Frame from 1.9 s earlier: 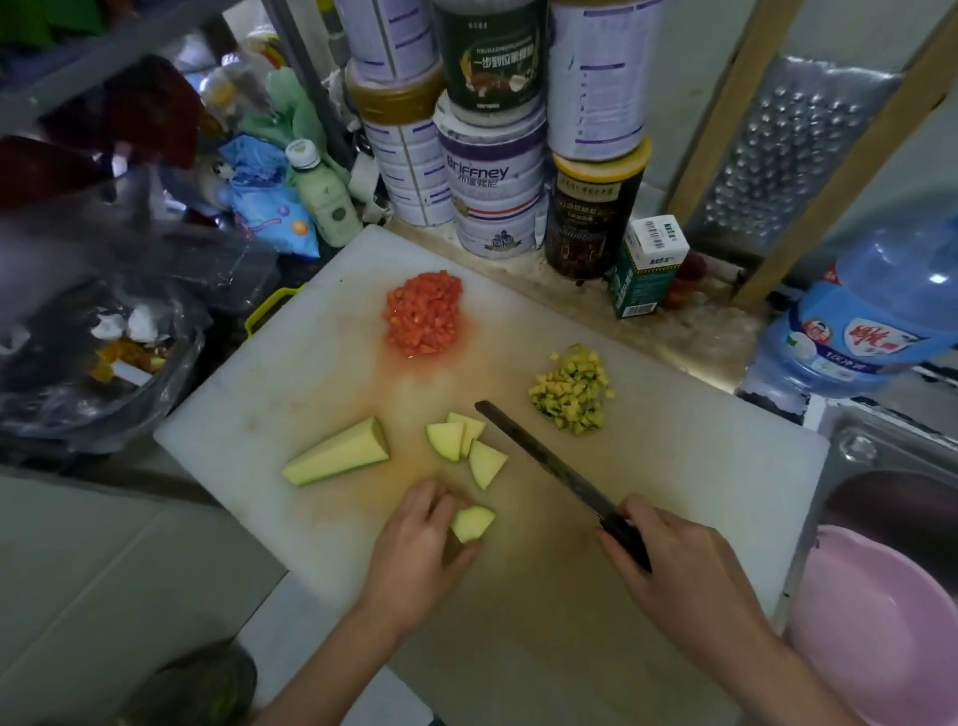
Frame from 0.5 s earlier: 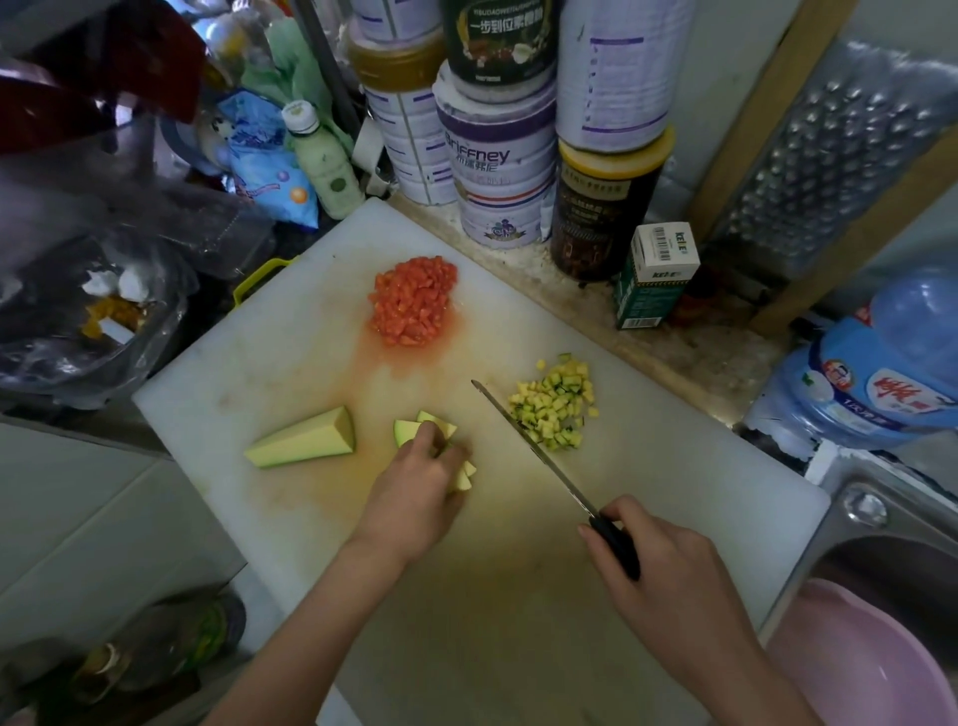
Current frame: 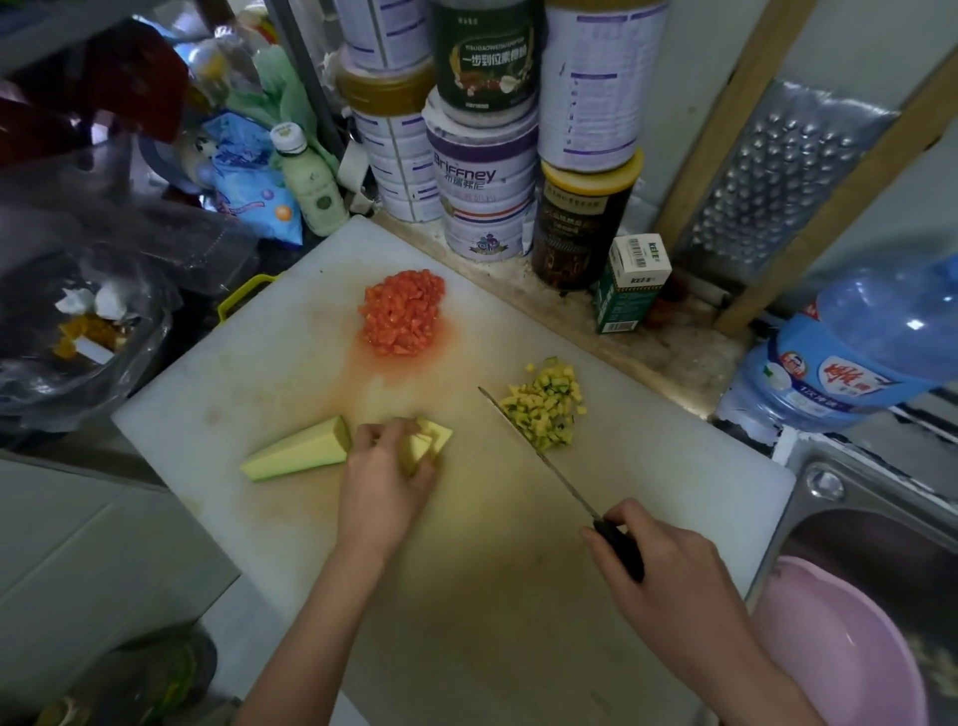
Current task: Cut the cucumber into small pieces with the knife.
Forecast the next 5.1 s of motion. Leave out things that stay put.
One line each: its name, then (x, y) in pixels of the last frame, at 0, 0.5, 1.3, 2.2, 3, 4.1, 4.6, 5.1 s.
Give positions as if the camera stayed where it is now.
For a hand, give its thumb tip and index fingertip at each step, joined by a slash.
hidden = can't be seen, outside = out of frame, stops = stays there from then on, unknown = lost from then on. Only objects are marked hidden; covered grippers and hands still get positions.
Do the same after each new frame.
black-handled kitchen knife: (569, 488) (517, 480) (516, 482) (498, 564) (445, 538) (432, 538) (420, 538) (442, 551)
stack of small cucumber slices: (422, 445) (424, 439) (441, 432) (432, 514) (427, 509) (436, 508) stops
left hand: (427, 463)/(419, 431) (425, 441)/(415, 415) (435, 433)/(436, 409) (423, 537)/(436, 458) (418, 527)/(433, 488) (427, 527)/(430, 500) (425, 526)/(428, 506) (421, 516)/(426, 505)
right hand: (583, 540)/(605, 545) (519, 532)/(551, 547) (512, 541)/(540, 550) (501, 604)/(506, 613) (448, 578)/(453, 578) (422, 590)/(435, 562) (411, 582)/(433, 563) (435, 572)/(458, 597)

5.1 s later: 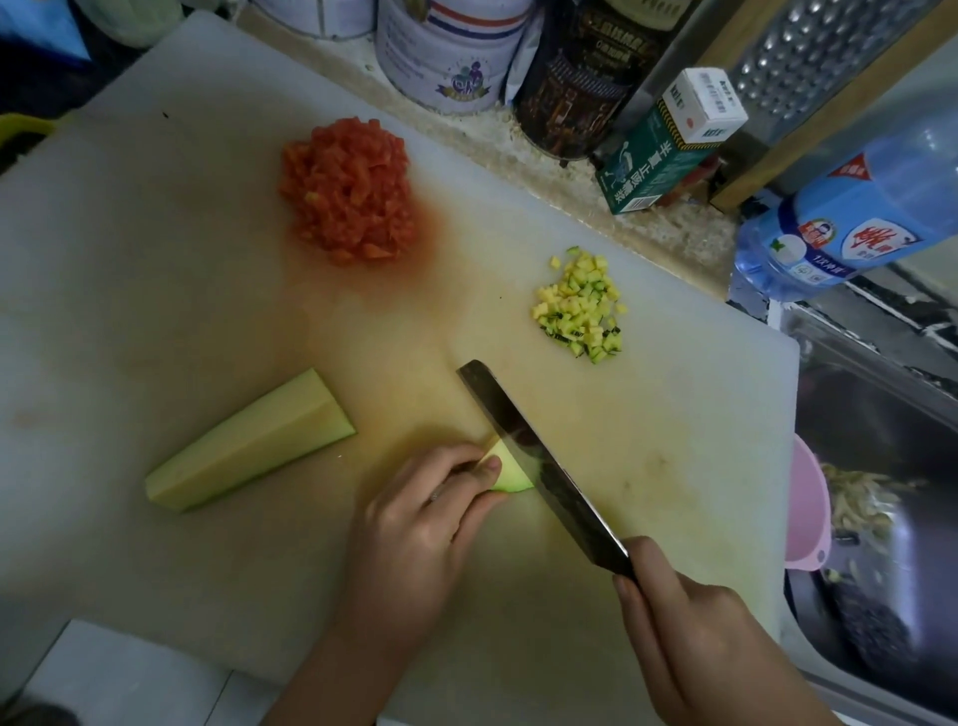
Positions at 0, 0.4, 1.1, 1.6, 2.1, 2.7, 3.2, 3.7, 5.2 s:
black-handled kitchen knife: (584, 522) (569, 519) (592, 486) (581, 505) (577, 506) (519, 450) (574, 503) (555, 508) (544, 508)
stack of small cucumber slices: (509, 469) (504, 471) (511, 470) (506, 475) (504, 474) (503, 474) (498, 480) stops
right hand: (617, 558)/(619, 571) (589, 577)/(605, 572) (635, 556)/(637, 555) (612, 572)/(606, 549) (609, 529)/(605, 531) (531, 484)/(546, 488) (610, 571)/(614, 574) (581, 565)/(586, 553) (568, 563)/(576, 548)

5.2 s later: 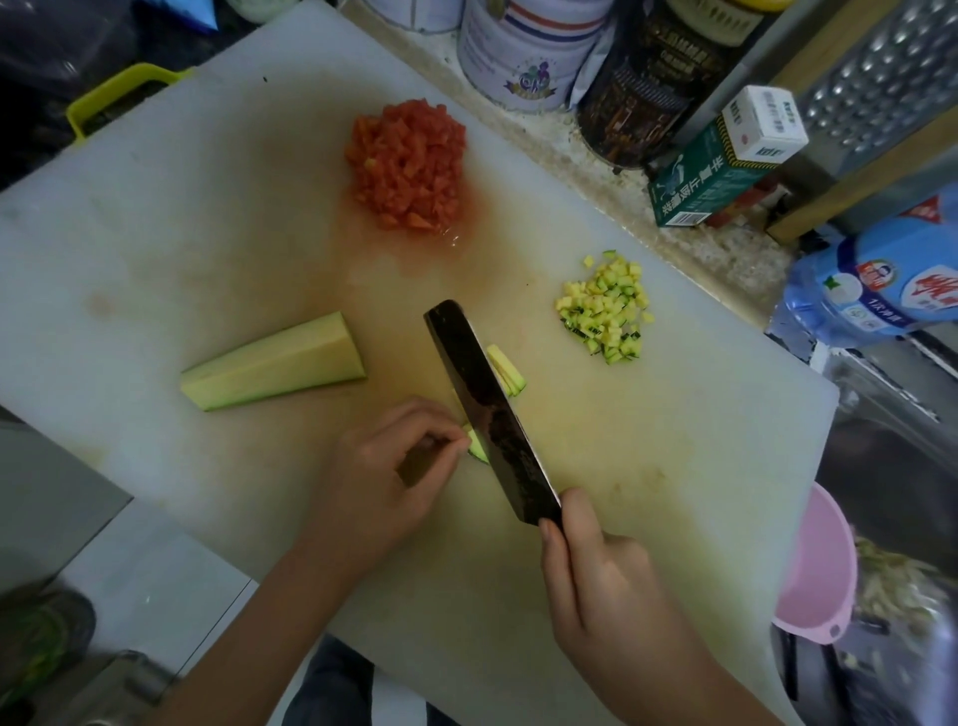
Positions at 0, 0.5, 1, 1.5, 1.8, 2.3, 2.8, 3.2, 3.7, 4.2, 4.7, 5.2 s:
black-handled kitchen knife: (521, 476) (515, 446) (566, 460) (603, 468) (624, 477) (656, 450) (620, 479) (607, 488) (597, 529) (553, 527) (550, 528) (527, 493)
stack of small cucumber slices: (477, 442) (480, 444) (512, 405) (546, 411) (552, 412) (504, 395) (494, 410) (491, 407) (505, 426) stops
left hand: (464, 443)/(468, 437) (462, 443)/(464, 440) (433, 403)/(442, 390) (555, 415)/(569, 388) (564, 409)/(589, 381) (502, 348)/(515, 337) (489, 397)/(519, 397) (475, 403)/(534, 379) (493, 429)/(542, 410) (513, 423)/(546, 401) (521, 419)/(555, 394) (523, 421)/(540, 412)
right hand: (532, 530)/(545, 522) (531, 498)/(541, 505) (572, 528)/(596, 514) (613, 537)/(651, 510) (632, 547)/(668, 523) (670, 510)/(671, 508) (608, 539)/(612, 550) (579, 552)/(594, 571) (563, 594)/(578, 614) (524, 568)/(508, 576) (527, 560)/(505, 586) (495, 525)/(484, 561)

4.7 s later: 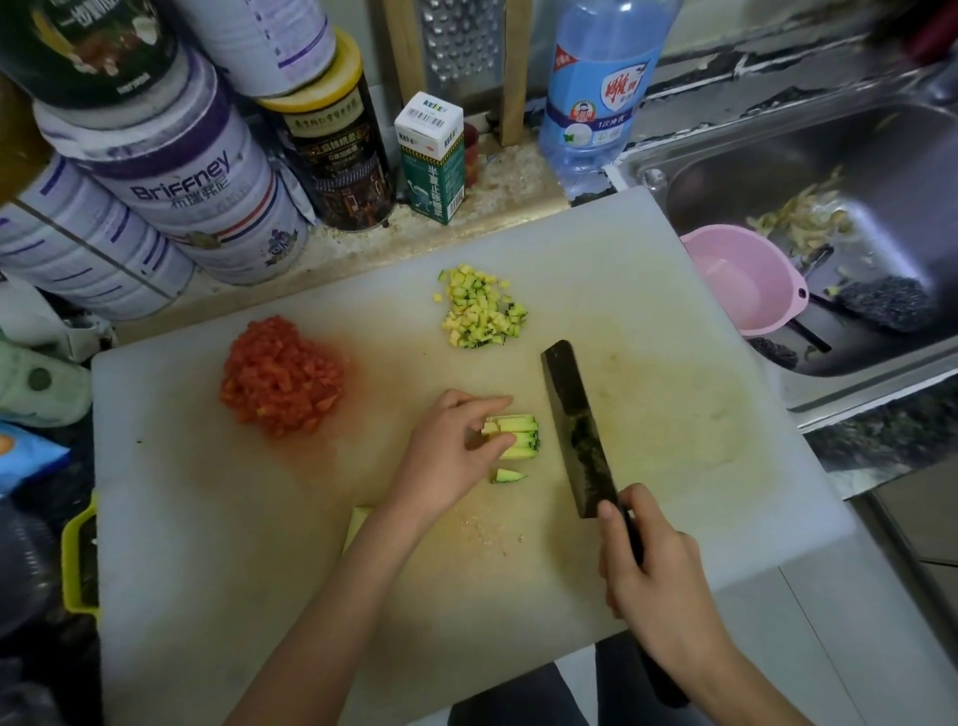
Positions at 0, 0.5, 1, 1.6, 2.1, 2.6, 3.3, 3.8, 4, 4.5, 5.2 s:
black-handled kitchen knife: (591, 476) (561, 473) (588, 468) (608, 469) (609, 474) (598, 482) (563, 477) (565, 474) (569, 466) (563, 462) (556, 466)
left hand: (513, 433)/(513, 396) (515, 430)/(518, 413) (518, 464)/(496, 400) (511, 480)/(505, 468) (522, 471)/(508, 457) (527, 467)/(523, 405) (526, 470)/(506, 424) (518, 464)/(498, 420) (522, 466)/(496, 416) (513, 456)/(500, 426) (507, 454)/(500, 429)
right hand: (600, 506)/(606, 532) (566, 508)/(583, 533) (602, 499)/(611, 518) (635, 502)/(646, 514) (633, 506)/(647, 520) (621, 518)/(628, 528) (588, 528)/(597, 523) (582, 525)/(590, 525) (591, 515)/(598, 513) (603, 511)/(597, 510) (570, 501)/(578, 512)

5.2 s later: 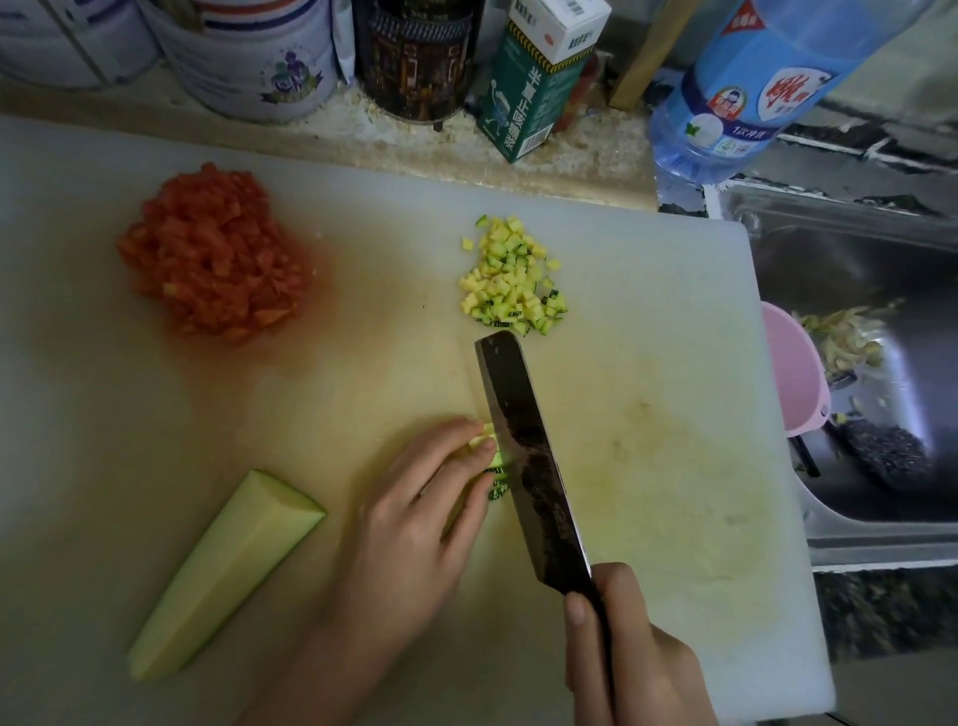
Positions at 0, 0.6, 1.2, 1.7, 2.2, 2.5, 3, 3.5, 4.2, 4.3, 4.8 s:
black-handled kitchen knife: (554, 528) (522, 522) (549, 443) (546, 491) (529, 500) (521, 499) (511, 469) (544, 475) (512, 482) (506, 483) (495, 482)
stack of small cucumber slices: (493, 460) (485, 455) (485, 456) (480, 463) (481, 465) (481, 462) (479, 460) (475, 463) (470, 466) stops
left hand: (482, 474)/(484, 439) (476, 464)/(472, 458) (482, 468)/(479, 453) (471, 463)/(466, 446) (468, 464)/(463, 462) (466, 460)/(463, 463) (466, 461)/(460, 459) (459, 466)/(459, 444) (451, 466)/(450, 460) stops
right hand: (565, 593)/(557, 599) (537, 556)/(540, 583) (567, 477)/(576, 510) (566, 568)/(568, 586) (543, 546)/(550, 567) (539, 541)/(539, 558) (520, 516)/(526, 525) (564, 553)/(563, 567) (521, 536)/(532, 545) (516, 535)/(529, 544) (499, 531)/(513, 543)

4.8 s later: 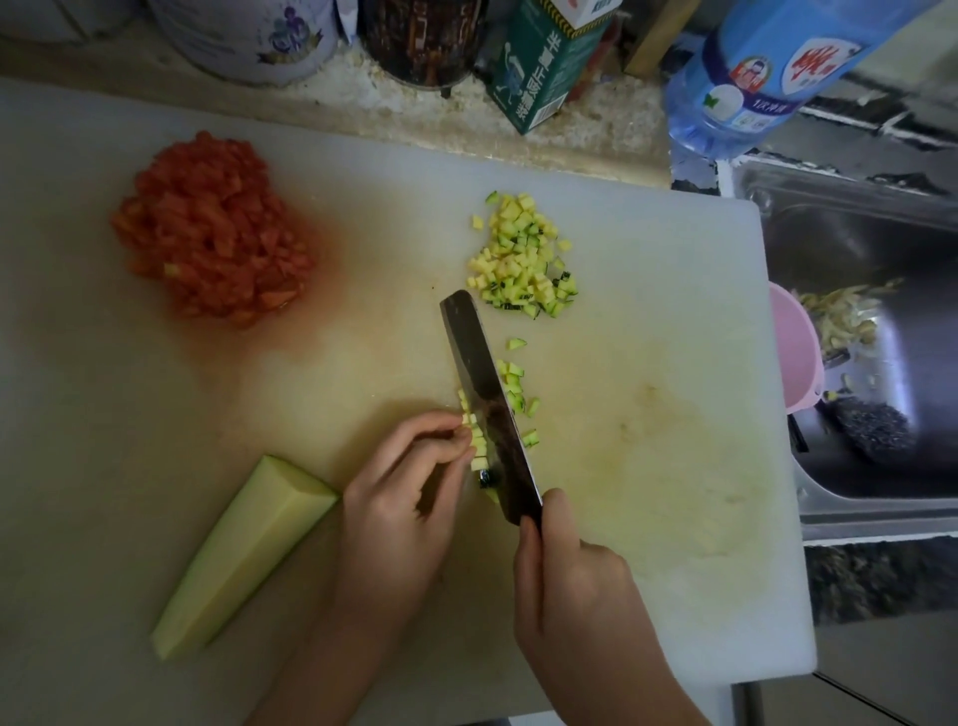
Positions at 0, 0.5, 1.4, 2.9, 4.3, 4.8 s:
black-handled kitchen knife: (509, 469) (536, 431) (515, 474) (515, 470) (496, 473) (548, 427)
left hand: (460, 446)/(460, 445) (464, 448)/(462, 441) (461, 450)/(461, 445) (447, 449)/(452, 426) (449, 447)/(453, 451) (485, 484)/(469, 433)
right hand: (514, 517)/(527, 528) (549, 472)/(560, 504) (530, 525)/(542, 544) (537, 523)/(541, 545) (510, 516)/(517, 521) (569, 491)/(565, 513)

